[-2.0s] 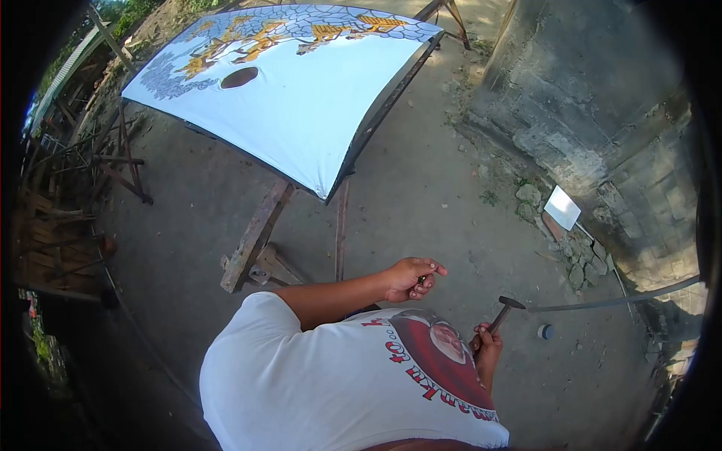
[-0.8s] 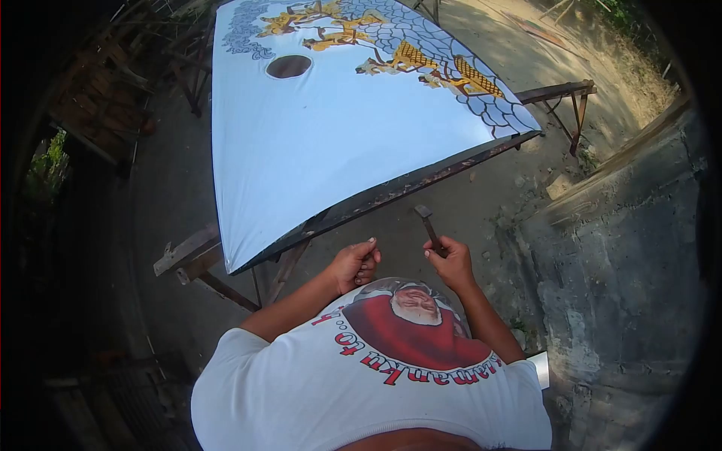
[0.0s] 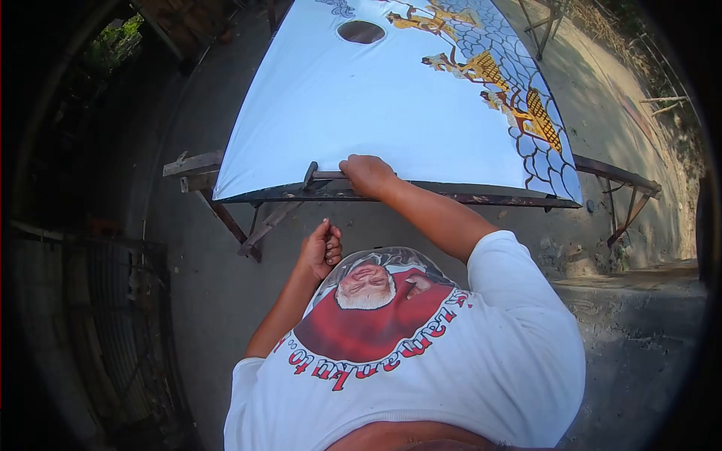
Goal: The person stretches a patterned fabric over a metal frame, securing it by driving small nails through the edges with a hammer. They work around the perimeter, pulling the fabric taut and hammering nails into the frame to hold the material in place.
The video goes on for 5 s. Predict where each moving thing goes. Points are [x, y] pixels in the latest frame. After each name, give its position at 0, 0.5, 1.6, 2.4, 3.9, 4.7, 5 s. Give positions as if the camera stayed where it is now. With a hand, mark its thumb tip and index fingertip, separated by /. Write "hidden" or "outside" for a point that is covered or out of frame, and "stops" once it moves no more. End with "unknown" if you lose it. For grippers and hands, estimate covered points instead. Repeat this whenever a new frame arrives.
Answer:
dark metal hammer: [335, 175] [337, 171] [342, 178] [338, 174] [357, 160] [338, 81] [333, 79]
white patterned fabric: [395, 70] [393, 63] [383, 57] [387, 55] [352, 51] stops
left hand: [327, 215]/[335, 231] [331, 175]/[343, 202] [343, 187]/[345, 203] [344, 188]/[344, 203] [341, 187]/[341, 202] [316, 238]/[316, 252] [312, 225]/[314, 239]
right hand: [356, 173]/[351, 171] [353, 178]/[354, 177] [355, 185]/[354, 183] [351, 188]/[353, 185] [360, 169]/[365, 170] [346, 83]/[344, 82] [342, 81]/[341, 83]

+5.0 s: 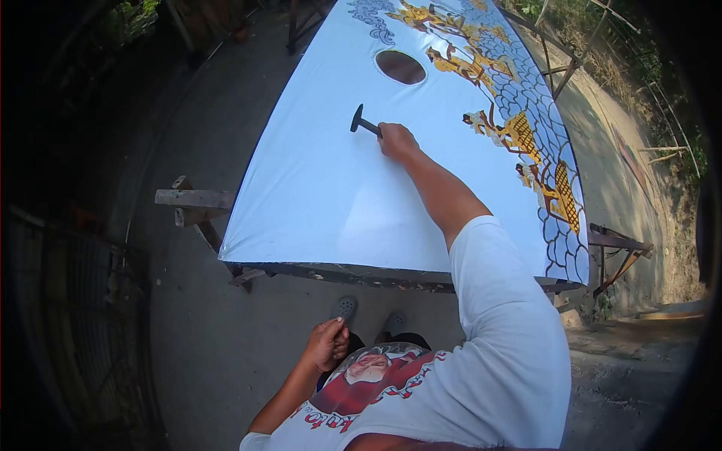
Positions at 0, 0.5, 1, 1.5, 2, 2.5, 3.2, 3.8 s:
dark metal hammer: [373, 129] [397, 210] [376, 254] [384, 254] [385, 254] [382, 254] [375, 272] [395, 258]
white patterned fabric: [420, 104] [456, 104] [476, 122] [489, 126] [491, 127] [494, 128] [497, 126] [433, 195]
left hand: [341, 314]/[342, 330] [370, 252]/[373, 259] [375, 258]/[381, 261] [386, 286]/[387, 302] [374, 248]/[379, 256] [382, 274]/[385, 297] [385, 267]/[380, 283] [384, 274]/[381, 290]
right hand: [384, 134]/[381, 135] [397, 224]/[396, 222] [394, 263]/[392, 257] [396, 267]/[396, 256] [401, 267]/[399, 259] [398, 267]/[398, 260] [393, 288]/[393, 278] [398, 274]/[396, 270]

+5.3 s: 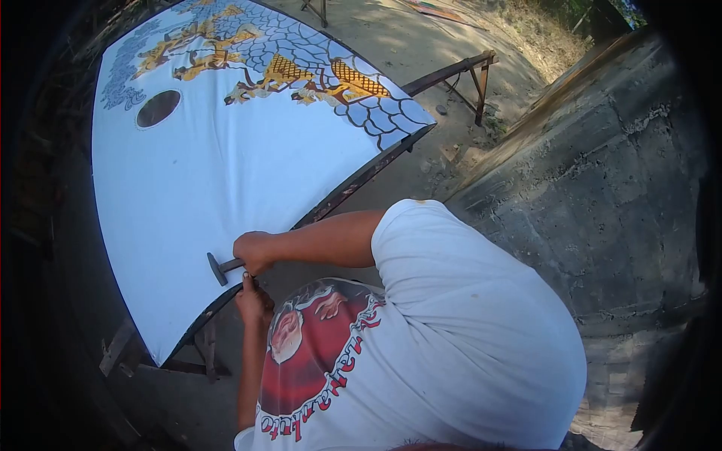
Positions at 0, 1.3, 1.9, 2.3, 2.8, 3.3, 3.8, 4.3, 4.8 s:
dark metal hammer: [235, 264] [259, 258] [263, 263] [260, 246] [246, 278] [237, 275] [253, 254] [341, 177] [357, 150]
handful of small nails: hidden hidden hidden [253, 297] [249, 294] [245, 286] [257, 278] hidden hidden
white patterned fabric: [211, 107] [206, 205] [206, 205] [206, 205] [206, 205] [206, 205] [206, 205] [206, 205] [263, 112]
left hand: [245, 269]/[256, 281] [240, 272]/[250, 283] [241, 273]/[253, 284] [226, 274]/[258, 268] [213, 272]/[249, 269] [206, 263]/[249, 256] [228, 251]/[263, 253] [301, 217]/[312, 216] [321, 186]/[326, 192]
right hand: [256, 268]/[256, 262] [267, 264]/[269, 256] [268, 268]/[273, 261] [261, 260]/[264, 255] [259, 278]/[242, 273] [246, 278]/[235, 271] [260, 264]/[258, 260] [334, 188]/[332, 188] [358, 158]/[356, 158]

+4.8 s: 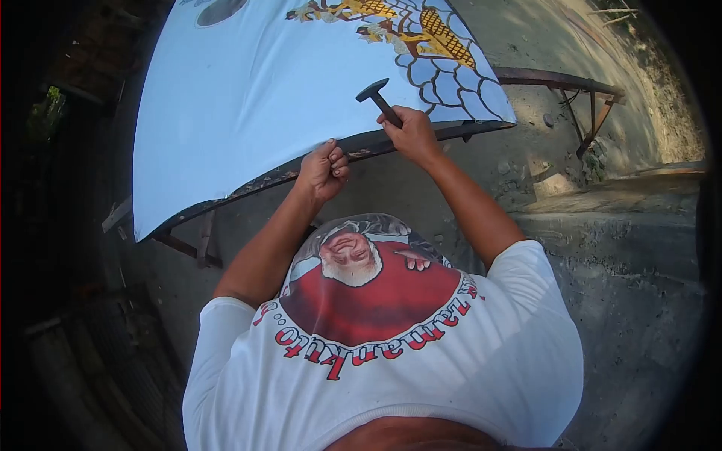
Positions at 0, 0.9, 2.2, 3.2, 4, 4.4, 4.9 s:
dark metal hammer: [387, 112] [340, 139] [344, 137] [340, 135] [374, 147] [370, 146] [370, 142]
white patterned fabric: [291, 39] [282, 22] [279, 33] [275, 27] stops
left hand: [332, 137]/[332, 145] [336, 140]/[347, 160] [346, 149]/[349, 166] [345, 151]/[350, 165] [346, 149]/[348, 164] [346, 151]/[349, 165] [345, 155]/[349, 174]
right hand: [384, 121]/[383, 120] [356, 144]/[357, 141] [352, 149]/[356, 146] [353, 147]/[354, 145] [377, 153]/[386, 149] [375, 149]/[385, 145] [367, 152]/[374, 150]

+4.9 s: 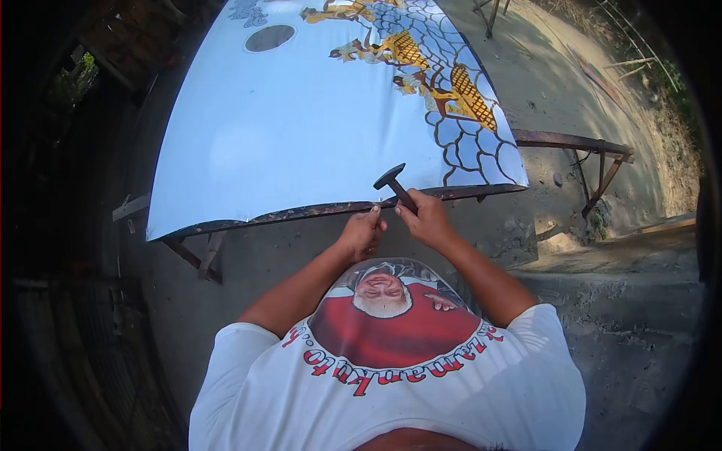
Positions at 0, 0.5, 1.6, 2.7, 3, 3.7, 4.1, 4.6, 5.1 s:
dark metal hammer: [403, 195] [402, 192] [468, 143] [527, 109] [557, 117] [598, 145] [608, 139] [620, 141] [640, 157]
handful of small nails: hidden hidden hidden hidden hidden hidden [600, 145] [618, 152] [630, 158]
left hand: [375, 202]/[377, 221] [386, 186]/[397, 200] [473, 135]/[488, 150] [509, 93]/[523, 94] [542, 100]/[552, 103] [593, 137]/[598, 145] [602, 136]/[607, 145] [617, 140]/[621, 149] [629, 152]/[633, 158]
right hand: [398, 204]/[405, 203] [393, 203]/[394, 205] [479, 157]/[475, 147] [533, 112]/[533, 106] [561, 119]/[560, 111] [599, 151]/[601, 147] [609, 144]/[611, 144] [621, 145]/[623, 145] [640, 159]/[641, 160]

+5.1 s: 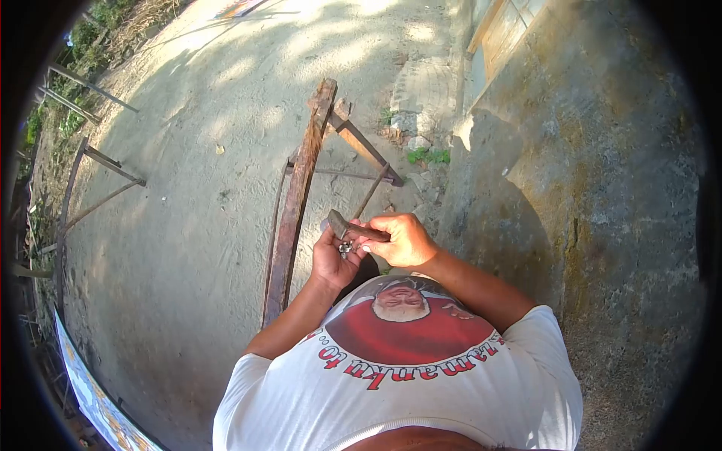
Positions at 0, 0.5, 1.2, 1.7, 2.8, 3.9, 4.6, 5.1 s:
dark metal hammer: [362, 231] [395, 111] [373, 43] [374, 16] outside [150, 68] [108, 137] [78, 243]
handful of small nails: [346, 247] hidden hidden hidden [268, 21] hidden hidden hidden
left hand: [332, 221]/[353, 219] [382, 101]/[405, 102] [359, 41]/[374, 39] [360, 23]/[372, 20] [255, 20]/[264, 17] [160, 86]/[164, 79] [107, 163]/[104, 163] [104, 257]/[102, 250]
right hand: [367, 244]/[372, 235] [404, 113]/[400, 105] [383, 44]/[380, 41] [382, 18]/[376, 15] outside [156, 64]/[155, 67] [108, 142]/[108, 144] [80, 247]/[81, 249]

